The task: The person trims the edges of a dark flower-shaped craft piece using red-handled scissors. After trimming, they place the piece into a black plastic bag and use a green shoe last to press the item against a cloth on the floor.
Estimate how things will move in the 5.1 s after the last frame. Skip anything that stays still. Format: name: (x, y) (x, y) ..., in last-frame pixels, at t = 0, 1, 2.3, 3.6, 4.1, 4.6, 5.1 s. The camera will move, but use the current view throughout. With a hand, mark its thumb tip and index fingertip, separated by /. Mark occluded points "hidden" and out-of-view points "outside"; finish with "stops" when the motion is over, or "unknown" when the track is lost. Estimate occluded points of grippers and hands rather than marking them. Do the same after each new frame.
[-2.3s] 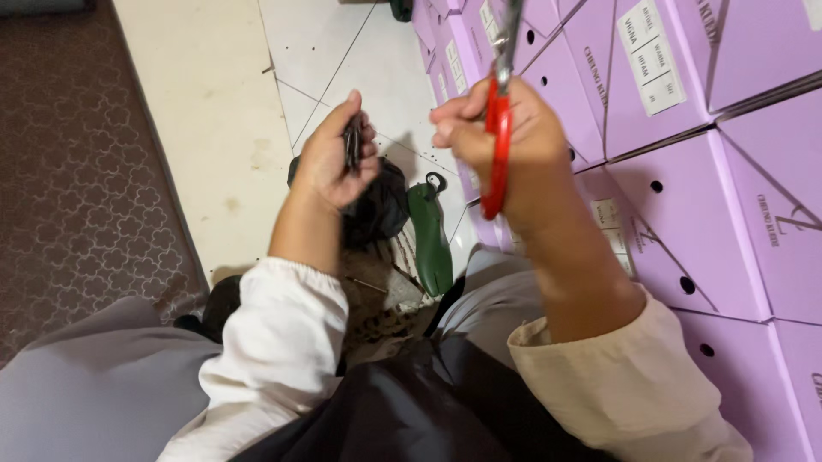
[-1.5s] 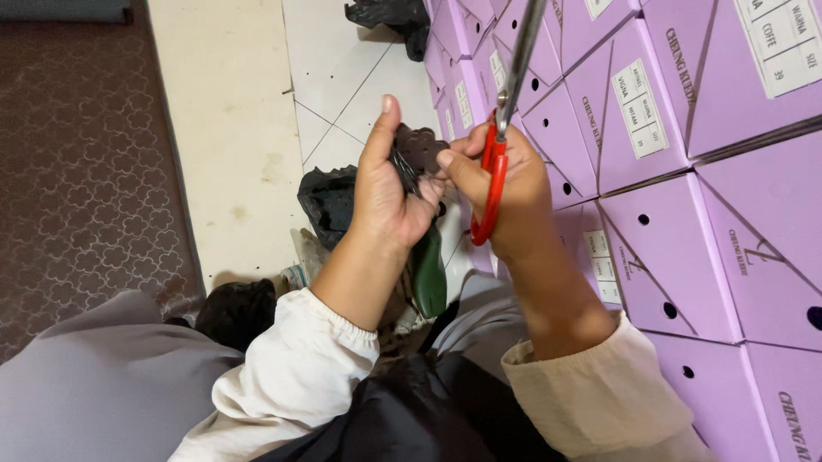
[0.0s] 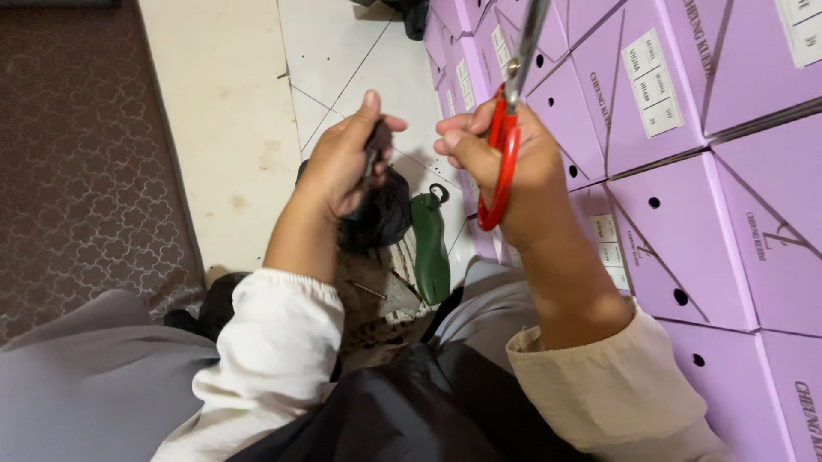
red-handled scissors: (510, 103) (547, 96) (431, 170) (558, 92) (511, 107) (436, 140) (438, 140)
stack of dark flower cutouts: (376, 151) (387, 199) (339, 148) (376, 155) (392, 183) (346, 163) (356, 175)
dark flower cutout: hidden (439, 130) (344, 69) (450, 136) (418, 111) (361, 89) (370, 106)
left hand: (368, 98)/(398, 131) (423, 137)/(425, 133) (339, 89)/(338, 72) (429, 152)/(421, 115) (401, 118)/(406, 113) (342, 98)/(355, 97) (360, 110)/(368, 116)
right hand: (456, 137)/(473, 127) (467, 133)/(492, 124) (411, 196)/(450, 200) (477, 131)/(500, 130) (447, 145)/(476, 142) (411, 183)/(458, 128) (414, 167)/(463, 132)

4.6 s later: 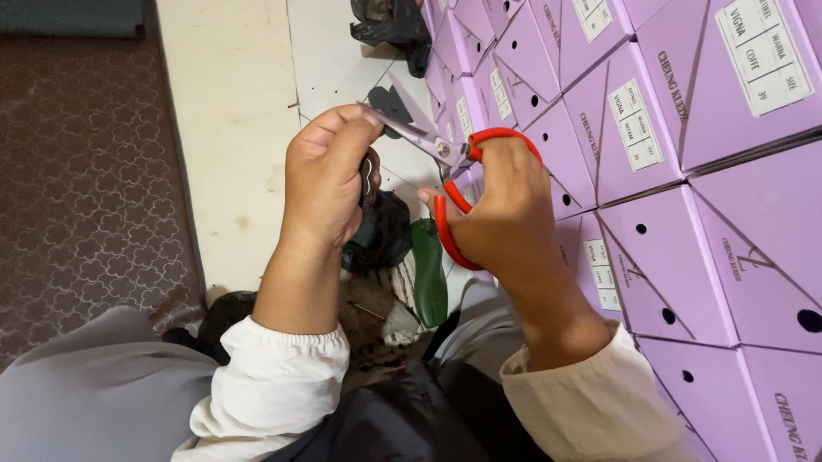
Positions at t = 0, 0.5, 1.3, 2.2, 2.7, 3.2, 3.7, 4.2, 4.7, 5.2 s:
red-handled scissors: (452, 159) (455, 159) (475, 158) (542, 149) (514, 163) (506, 159) (504, 155) (492, 162) (569, 141) (564, 139)
stack of dark flower cutouts: (369, 176) (378, 187) (410, 183) (449, 183) (432, 172) (414, 174) (400, 175) (424, 193) (430, 196) (440, 208)
dark flower cutout: (388, 110) (395, 126) (426, 124) (484, 121) (459, 105) hidden hidden hidden hidden hidden
dark flower cutout: hidden hidden hidden hidden hidden hidden hidden (443, 175) (492, 152) (481, 156)
left hand: (370, 118)/(381, 117) (386, 129)/(393, 134) (414, 127)/(423, 131) (466, 125)/(471, 123) (455, 125)/(444, 123) (366, 180)/(361, 187) (391, 119)/(402, 149) (413, 136)/(420, 163) (424, 124)/(448, 153) (456, 151)/(469, 158)
right hand: (426, 197)/(474, 149) (431, 183)/(479, 153) (441, 189)/(500, 178) (513, 153)/(524, 194) (482, 176)/(510, 192) (478, 180)/(504, 189) (466, 191)/(481, 184) (453, 192)/(477, 171) (499, 164)/(525, 158) (493, 172)/(519, 167)

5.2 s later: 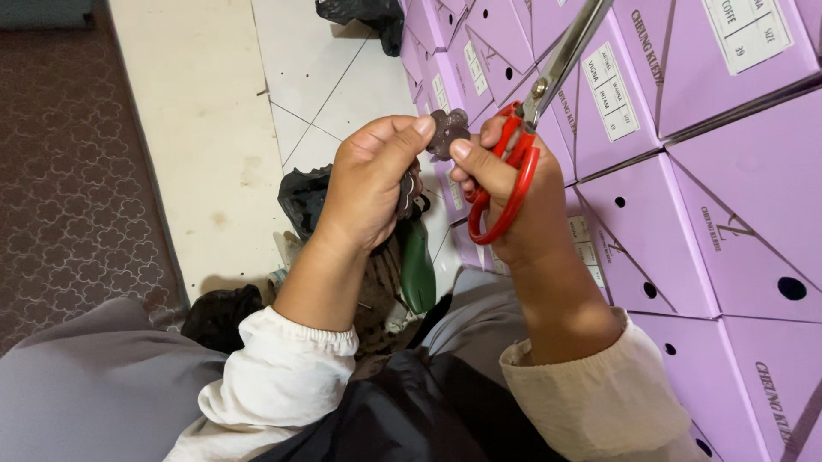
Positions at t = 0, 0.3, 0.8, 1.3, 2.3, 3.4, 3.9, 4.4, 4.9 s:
red-handled scissors: (533, 109) (526, 108) (494, 118) (500, 117) (431, 155) (523, 110) stops
stack of dark flower cutouts: (407, 190) (412, 197) (382, 156) (386, 165) (393, 179) (402, 193) (410, 198) stops
dark flower cutout: (447, 132) (447, 131) (431, 139) hidden hidden hidden hidden hidden hidden
left hand: (420, 128)/(435, 135) (433, 136)/(438, 120) (432, 139)/(419, 145) (346, 187)/(330, 188) (390, 121)/(400, 131) (418, 123)/(434, 132) (429, 135)/(435, 137) (433, 137)/(440, 133) (428, 133)/(439, 130)
right hand: (460, 148)/(488, 142) (460, 150)/(485, 139) (445, 158)/(468, 152) (447, 149)/(468, 146) (402, 188)/(418, 157) (464, 141)/(487, 135) (472, 141)/(488, 136) (461, 143)/(487, 134) (470, 135)/(481, 137)

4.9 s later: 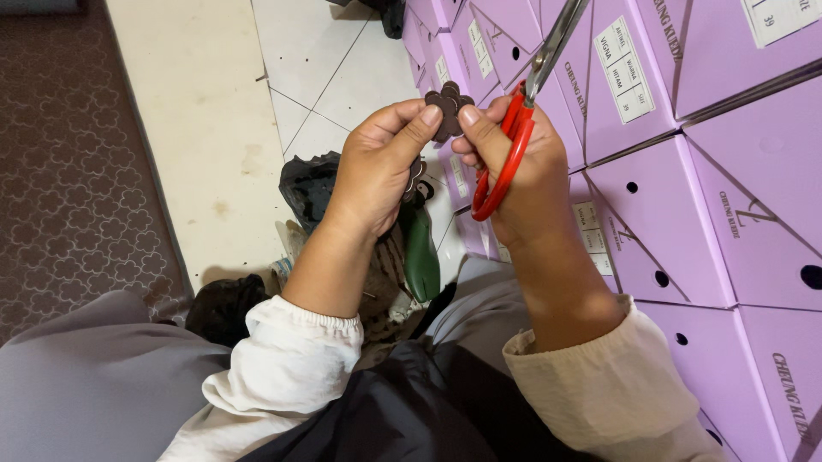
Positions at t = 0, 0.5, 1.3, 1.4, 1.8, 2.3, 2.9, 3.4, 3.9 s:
red-handled scissors: (529, 87) (522, 91) (516, 93) (515, 94) (524, 89) (525, 87) (455, 121) (420, 154) (420, 154)
stack of dark flower cutouts: (414, 177) (412, 177) (417, 177) (418, 177) (415, 178) (409, 174) (376, 154) (314, 130) (328, 136)
dark flower cutout: (448, 110) (444, 113) (444, 116) (445, 117) (445, 111) (443, 112) (401, 76) (315, 45) (332, 54)
left hand: (430, 113)/(441, 110) (428, 113)/(438, 112) (426, 110)/(441, 119) (425, 111)/(440, 121) (424, 107)/(443, 117) (419, 105)/(431, 113) (389, 93)/(388, 78) (309, 63)/(305, 50) (323, 70)/(322, 63)
right hand: (474, 115)/(485, 117) (463, 120)/(481, 116) (458, 127)/(476, 122) (459, 128)/(476, 125) (462, 123)/(483, 120) (464, 122)/(485, 116) (425, 153)/(445, 165) (394, 183)/(439, 183) (398, 183)/(437, 167)

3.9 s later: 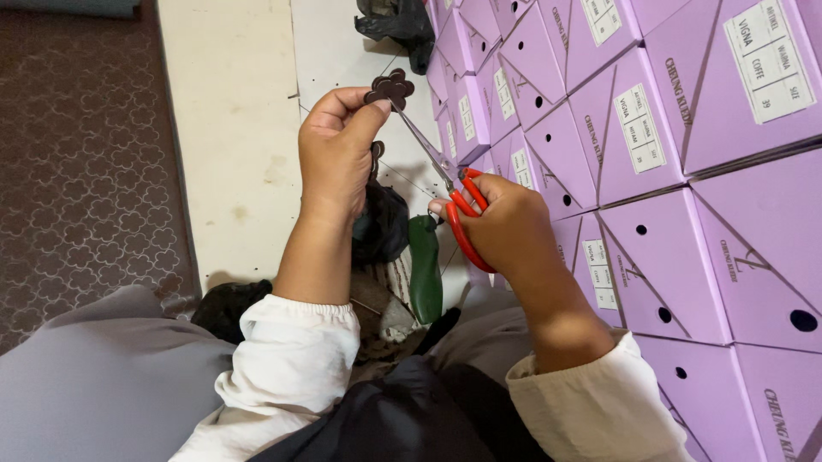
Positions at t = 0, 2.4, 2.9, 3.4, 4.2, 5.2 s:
red-handled scissors: (453, 184) (457, 212) (508, 161) (470, 187) (461, 197) (449, 206)
stack of dark flower cutouts: (375, 159) (387, 169) (374, 163) (398, 175) (398, 166) (391, 162)
dark flower cutout: (390, 90) hidden (393, 94) (421, 110) (410, 101) (414, 105)
left hand: (381, 102)/(381, 96) (384, 131)/(376, 156) (380, 105)/(376, 92) (409, 122)/(410, 106) (403, 116)/(399, 106) (399, 116)/(399, 105)
right hand: (432, 207)/(466, 196) (445, 231)/(463, 258) (475, 185)/(468, 221) (446, 207)/(472, 229) (449, 214)/(482, 222) (438, 229)/(460, 258)

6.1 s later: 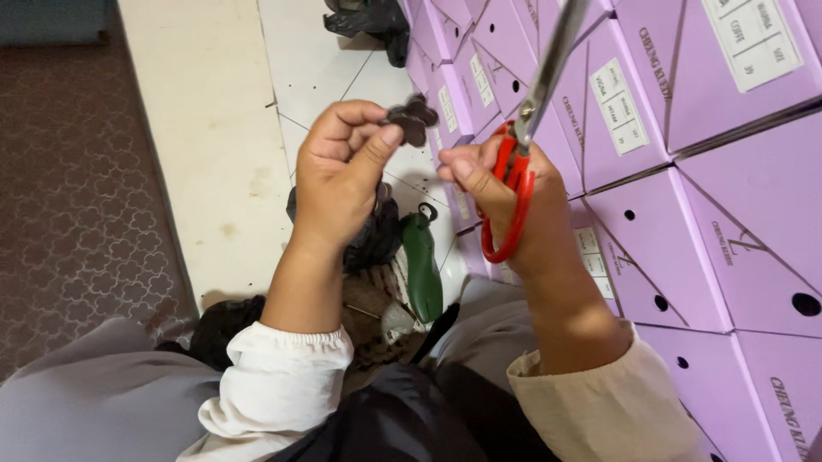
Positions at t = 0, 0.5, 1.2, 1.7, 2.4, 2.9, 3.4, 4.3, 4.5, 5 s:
red-handled scissors: (524, 131) (554, 128) (564, 129) (567, 128) (560, 127) (550, 131) (538, 136) (447, 179) (467, 168) (511, 141)
stack of dark flower cutouts: (380, 199) (412, 211) (402, 209) (393, 203) (394, 225) (403, 225) (402, 224) (400, 222) (394, 228) (385, 227)
dark flower cutout: (411, 121) (455, 154) (461, 153) (463, 151) (457, 155) (453, 160) hidden hidden hidden hidden
dark flower cutout: hidden (444, 153) (426, 136) (416, 137) (401, 156) (390, 170) hidden hidden hidden hidden
dark flower cutout: hidden hidden hidden hidden hidden hidden hidden hidden (426, 199) (438, 177)
left hand: (391, 133)/(385, 116) (430, 148)/(430, 138) (403, 140)/(430, 145) (398, 135)/(411, 127) (418, 154)/(440, 149) (431, 159)/(433, 162) (365, 198)/(350, 198) (384, 125)/(460, 184) (386, 129)/(470, 183) (423, 178)/(427, 175)
right hand: (460, 164)/(477, 170) (473, 168)/(499, 157) (486, 162)/(506, 156) (490, 160)/(509, 160) (484, 163)/(503, 160) (475, 167)/(496, 162) (477, 165)/(489, 167) (430, 209)/(435, 181) (439, 199)/(450, 178) (461, 176)/(482, 170)

